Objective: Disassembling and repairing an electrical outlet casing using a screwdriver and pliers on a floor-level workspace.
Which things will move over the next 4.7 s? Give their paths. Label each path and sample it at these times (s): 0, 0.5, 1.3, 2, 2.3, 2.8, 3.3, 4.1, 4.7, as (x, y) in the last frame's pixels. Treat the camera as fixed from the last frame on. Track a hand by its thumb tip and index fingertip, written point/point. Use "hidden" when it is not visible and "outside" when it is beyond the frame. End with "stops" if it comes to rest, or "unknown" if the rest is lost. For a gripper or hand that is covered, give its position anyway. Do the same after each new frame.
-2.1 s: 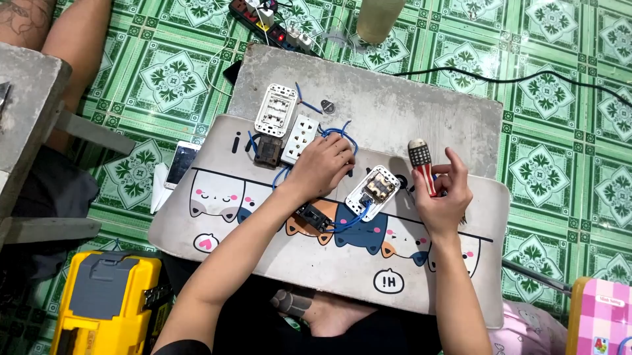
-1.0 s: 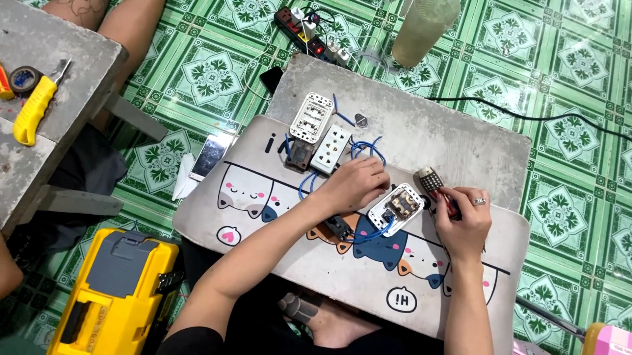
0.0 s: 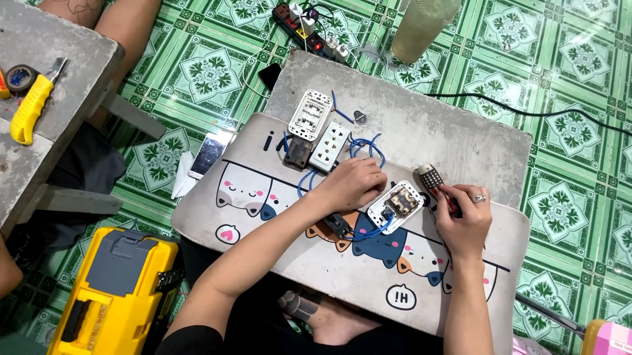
white outlet plate with blue wires: (396, 206) (396, 206) (397, 207) (402, 213) (401, 221) (396, 219) (398, 217) (393, 221) (394, 224)
small black switch block: (338, 225) (338, 225) (335, 221) (336, 225) (337, 233) (350, 231) stops
white three-socket outlet block: (330, 146) (330, 146) (330, 146) (330, 146) (330, 146) (328, 153) (361, 177) (399, 173) (393, 161)
left hand: (379, 190)/(376, 190) (380, 186)/(380, 187) (323, 223)/(323, 211) (342, 241)/(336, 210) (349, 252)/(336, 216) (328, 179)/(316, 155) (343, 197)/(358, 161) (382, 187)/(393, 158) (379, 181)/(383, 148)
right hand: (442, 191)/(442, 189) (449, 197)/(440, 189) (432, 213)/(419, 184) (428, 224)/(417, 185) (432, 222)/(417, 193) (416, 222)/(413, 199) (405, 227)/(411, 201) (416, 226)/(413, 206) (419, 232)/(402, 201)

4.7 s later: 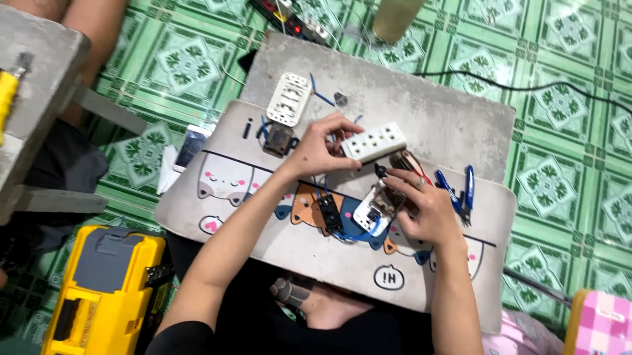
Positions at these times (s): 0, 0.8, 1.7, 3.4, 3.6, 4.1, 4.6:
white outlet plate with blue wires: (379, 207) (376, 210) (372, 191) (367, 196) (368, 195) (373, 182) (375, 181)
white three-socket outlet block: (373, 143) (341, 111) (324, 113) stops
left hand: (359, 163)/(361, 130) (347, 135)/(330, 112) (363, 186)/(377, 186) (379, 185)/(378, 183) (376, 194)/(372, 192) (367, 192)/(370, 191) (367, 190)/(373, 191)
right hand: (402, 213)/(384, 183) (390, 219)/(381, 190) (399, 185)/(393, 175) (423, 175)/(427, 157) (444, 205)/(451, 187) (426, 207)/(433, 210) (438, 218)/(434, 213)

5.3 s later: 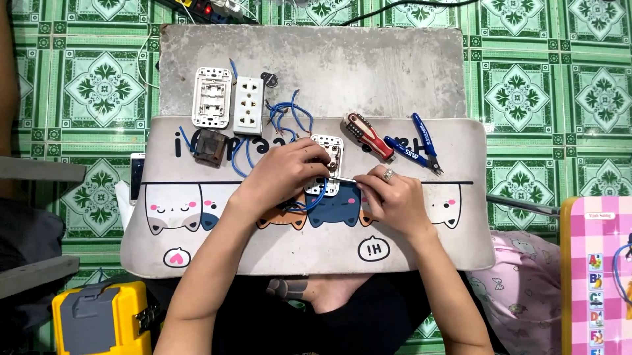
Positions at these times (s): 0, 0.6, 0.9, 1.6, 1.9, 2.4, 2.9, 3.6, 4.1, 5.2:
white outlet plate with blue wires: (326, 165) (325, 166) (323, 168) (322, 167) (319, 169) (317, 167) (322, 178) stops
thin metal screwdriver shaft: (351, 180) (349, 182) (350, 181) (349, 180) (369, 184) (392, 198) (418, 214) stops
left hand: (317, 175)/(325, 176) (320, 174)/(325, 176) (318, 176)/(324, 178) (322, 176)/(327, 177) (325, 186)/(329, 188) (308, 255)/(311, 243) (310, 225)/(306, 224) (323, 220)/(324, 216) (326, 208)/(326, 206) (326, 203)/(329, 203)
right hand: (360, 181)/(359, 183) (361, 181)/(358, 183) (358, 181)/(354, 178) (356, 183)/(352, 178) (377, 187)/(372, 178) (338, 178)/(321, 151) (318, 196)/(339, 166) (330, 206)/(335, 175) (331, 205)/(333, 178) (332, 204)/(333, 172)

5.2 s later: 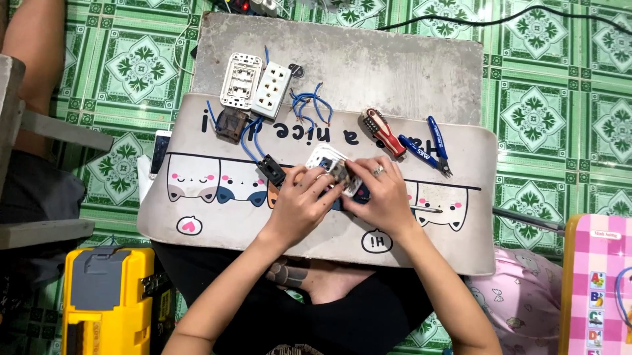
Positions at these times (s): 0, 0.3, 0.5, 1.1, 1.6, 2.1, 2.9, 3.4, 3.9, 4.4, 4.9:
white outlet plate with blue wires: (334, 169) (344, 162) (344, 162) (340, 160) (357, 154) (320, 146) (317, 138) stops
thin metal screwdriver shaft: (423, 208) (423, 208) (423, 208) (376, 203) (381, 182) (345, 148) (345, 148) (346, 149) stops
left hand: (336, 188)/(339, 187) (340, 173)/(345, 170) (345, 176)/(343, 177) (335, 187)/(344, 193) (347, 164)/(351, 163) (330, 141)/(334, 140) (328, 127)/(334, 131) (327, 128)/(335, 129) (329, 130)/(332, 132) (329, 131)/(332, 127) (329, 131)/(333, 127)
right hand: (341, 192)/(346, 161) (356, 180)/(350, 140) (378, 193)/(375, 176) (385, 205)/(384, 200) (385, 189)/(380, 176) (360, 155)/(347, 145) (356, 156)/(350, 147) (355, 155)/(349, 151) (348, 165)/(341, 158) (344, 163)/(342, 152) (351, 164)/(345, 151)

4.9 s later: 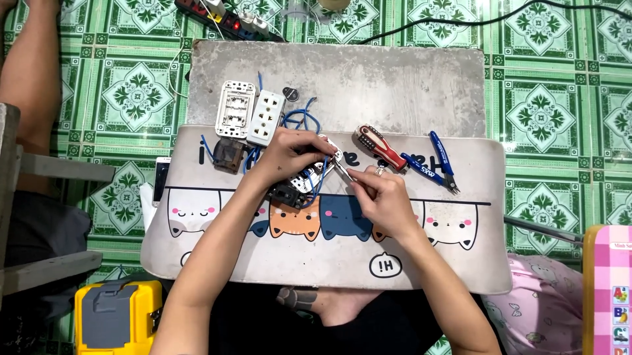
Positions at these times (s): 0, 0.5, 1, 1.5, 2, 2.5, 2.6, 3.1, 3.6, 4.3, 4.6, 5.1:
white outlet plate with blue wires: (319, 165) (320, 166) (323, 164) (322, 167) (330, 166) (331, 167) stops
thin metal screwdriver shaft: (347, 175) (349, 178) (351, 180) (352, 180) (356, 177) (361, 177) (361, 177) (359, 182) stops
left hand: (331, 155)/(334, 153) (330, 154)/(336, 154) (332, 154)/(335, 156) (333, 157)/(337, 156) (338, 170)/(332, 167) (333, 170)/(329, 163) (333, 170)/(329, 163) (336, 174)/(331, 170) (334, 178)/(332, 176) (329, 180)/(327, 180) (330, 180)/(328, 174) (329, 178)/(330, 173)
right hand: (355, 185)/(349, 172) (360, 188)/(352, 175) (362, 189)/(353, 178) (361, 192)/(353, 177) (365, 186)/(357, 171) (372, 191)/(363, 172) (372, 192)/(362, 173) (371, 194)/(359, 178) (369, 194)/(356, 183) (367, 185)/(358, 181) (364, 187)/(358, 180) (359, 190)/(355, 179)

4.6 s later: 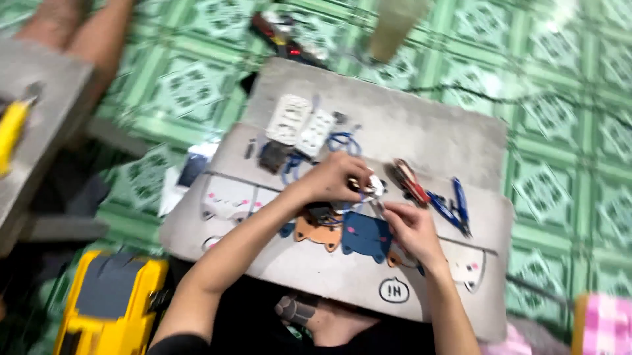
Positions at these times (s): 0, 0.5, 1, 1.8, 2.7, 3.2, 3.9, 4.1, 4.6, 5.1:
thin metal screwdriver shaft: (380, 207) (382, 207) (382, 201) (382, 199) (385, 198) stops
right hand: (386, 213)/(380, 206) (382, 214)/(380, 204) (386, 212)/(384, 202) (393, 209)/(388, 200) (394, 203)/(389, 202) (397, 203)/(392, 201) (401, 206)/(393, 198) (399, 204)/(393, 201) (396, 203)/(394, 197) (394, 203)/(390, 200)

